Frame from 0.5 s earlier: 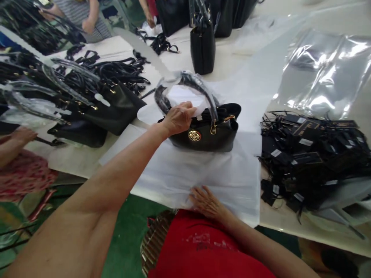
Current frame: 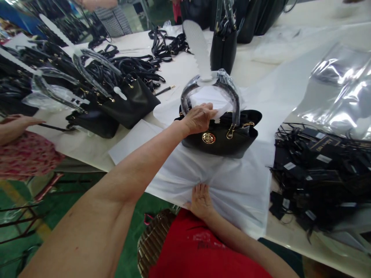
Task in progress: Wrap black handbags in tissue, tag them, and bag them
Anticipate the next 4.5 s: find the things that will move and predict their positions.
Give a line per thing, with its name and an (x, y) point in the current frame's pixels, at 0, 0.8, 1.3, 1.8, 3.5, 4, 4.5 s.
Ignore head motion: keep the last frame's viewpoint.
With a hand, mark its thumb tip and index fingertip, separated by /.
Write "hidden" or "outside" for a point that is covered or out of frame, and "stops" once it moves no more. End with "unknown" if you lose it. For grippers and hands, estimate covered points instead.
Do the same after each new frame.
black handbag with gold emblem: (219, 135) (214, 119) (211, 107) (210, 110) (203, 117) stops
white tissue wrapping sheet: (212, 170) (206, 149) (205, 135) (209, 129) (212, 125) (213, 127) (214, 129)
right hand: (187, 201)/(193, 188) (214, 122)/(210, 122) (214, 112)/(209, 112) (209, 102)/(206, 105) (278, 188)/(277, 178) outside (370, 270)/(351, 260)

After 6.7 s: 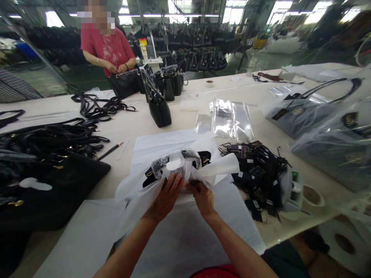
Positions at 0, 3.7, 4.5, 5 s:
black handbag with gold emblem: (176, 173) (184, 183) (176, 175) (180, 158)
white tissue wrapping sheet: (183, 176) (179, 184) (179, 175) (181, 164)
left hand: (174, 193)/(183, 182) (174, 213)/(178, 214) (168, 170)/(165, 159) (166, 169)/(159, 154)
right hand: (188, 185)/(191, 191) (189, 245)/(189, 252) (184, 164)/(178, 157) (247, 174)/(245, 171)

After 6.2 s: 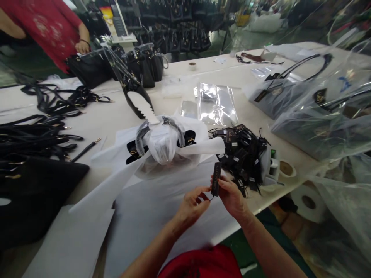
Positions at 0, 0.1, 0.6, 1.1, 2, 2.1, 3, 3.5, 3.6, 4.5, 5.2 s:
black hang tag with string: (216, 179) (212, 180) (206, 182) (206, 182) (173, 201) (174, 203) (159, 168) (159, 168) (161, 168) (154, 172) (164, 178)
left hand: (208, 202)/(212, 190) (208, 205)/(211, 198) (201, 212)/(203, 207) (198, 214)/(203, 212) (171, 196)/(173, 197) (164, 192)/(167, 194) (138, 151)/(143, 150) (144, 147)/(149, 150) (147, 144)/(148, 150) (133, 143)/(132, 152) (143, 167)/(146, 169)
right hand: (218, 180)/(214, 176) (212, 182)/(209, 178) (205, 185)/(204, 180) (204, 184)/(203, 180) (170, 195)/(165, 198) (167, 196)/(166, 199) (151, 148)/(153, 153) (151, 149)/(149, 158) (151, 149)/(148, 158) (152, 164)/(146, 161) (154, 165)/(149, 161)

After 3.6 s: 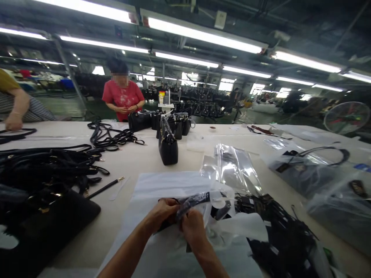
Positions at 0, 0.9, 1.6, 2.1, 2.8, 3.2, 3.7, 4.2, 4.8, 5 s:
black hang tag with string: (189, 243) (182, 249) (191, 262) (178, 265) (183, 226) (183, 223) (181, 220) (180, 219) outside (186, 271)
left hand: (186, 208)/(182, 214) (172, 203)/(166, 213) (169, 235)/(171, 238) (167, 241)/(167, 249) (176, 267)/(178, 254) (180, 253)/(183, 254) (174, 239)/(176, 238) (171, 235)/(176, 235) outside outside
right hand: (181, 211)/(176, 223) (181, 234)/(175, 227) (181, 235)/(177, 227) (178, 273)/(173, 262) (178, 231)/(178, 227) (181, 231)/(170, 243) (172, 248)/(169, 249) (177, 243)/(182, 253) (181, 230)/(180, 226) (177, 247)/(180, 238)

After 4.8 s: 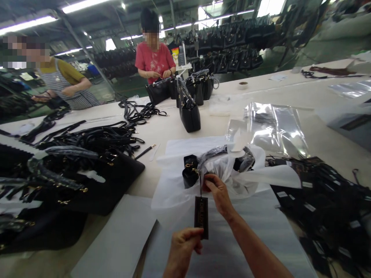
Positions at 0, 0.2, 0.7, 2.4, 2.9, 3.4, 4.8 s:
black handbag with gold emblem: (217, 170) (221, 173) (225, 174) hidden (229, 252) stops
white tissue wrapping sheet: (227, 173) (227, 173) (228, 180) hidden (214, 229) stops
black hang tag with string: (201, 217) (211, 207) (204, 205) hidden hidden hidden hidden
white paper sheet: (116, 238) (116, 238) (116, 238) (116, 238) (116, 238) (102, 252) hidden
left hand: (199, 232)/(202, 229) (214, 226)/(218, 224) (203, 173)/(201, 169) unknown
right hand: (205, 180)/(204, 178) (202, 192)/(205, 186) (199, 188)/(201, 190) unknown

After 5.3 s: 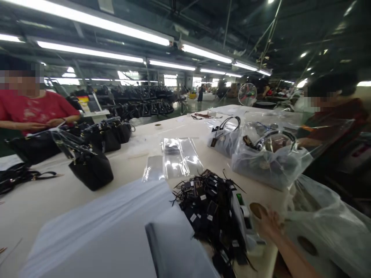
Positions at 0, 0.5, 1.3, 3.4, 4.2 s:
white paper sheet: hidden outside outside hidden (88, 255)
clear plastic bag: (181, 157) (181, 157) (181, 157) (164, 190) (154, 195)
right hand: (260, 220)/(256, 214) (239, 217)/(246, 229) outside (114, 212)/(117, 213) (125, 208)/(132, 209)

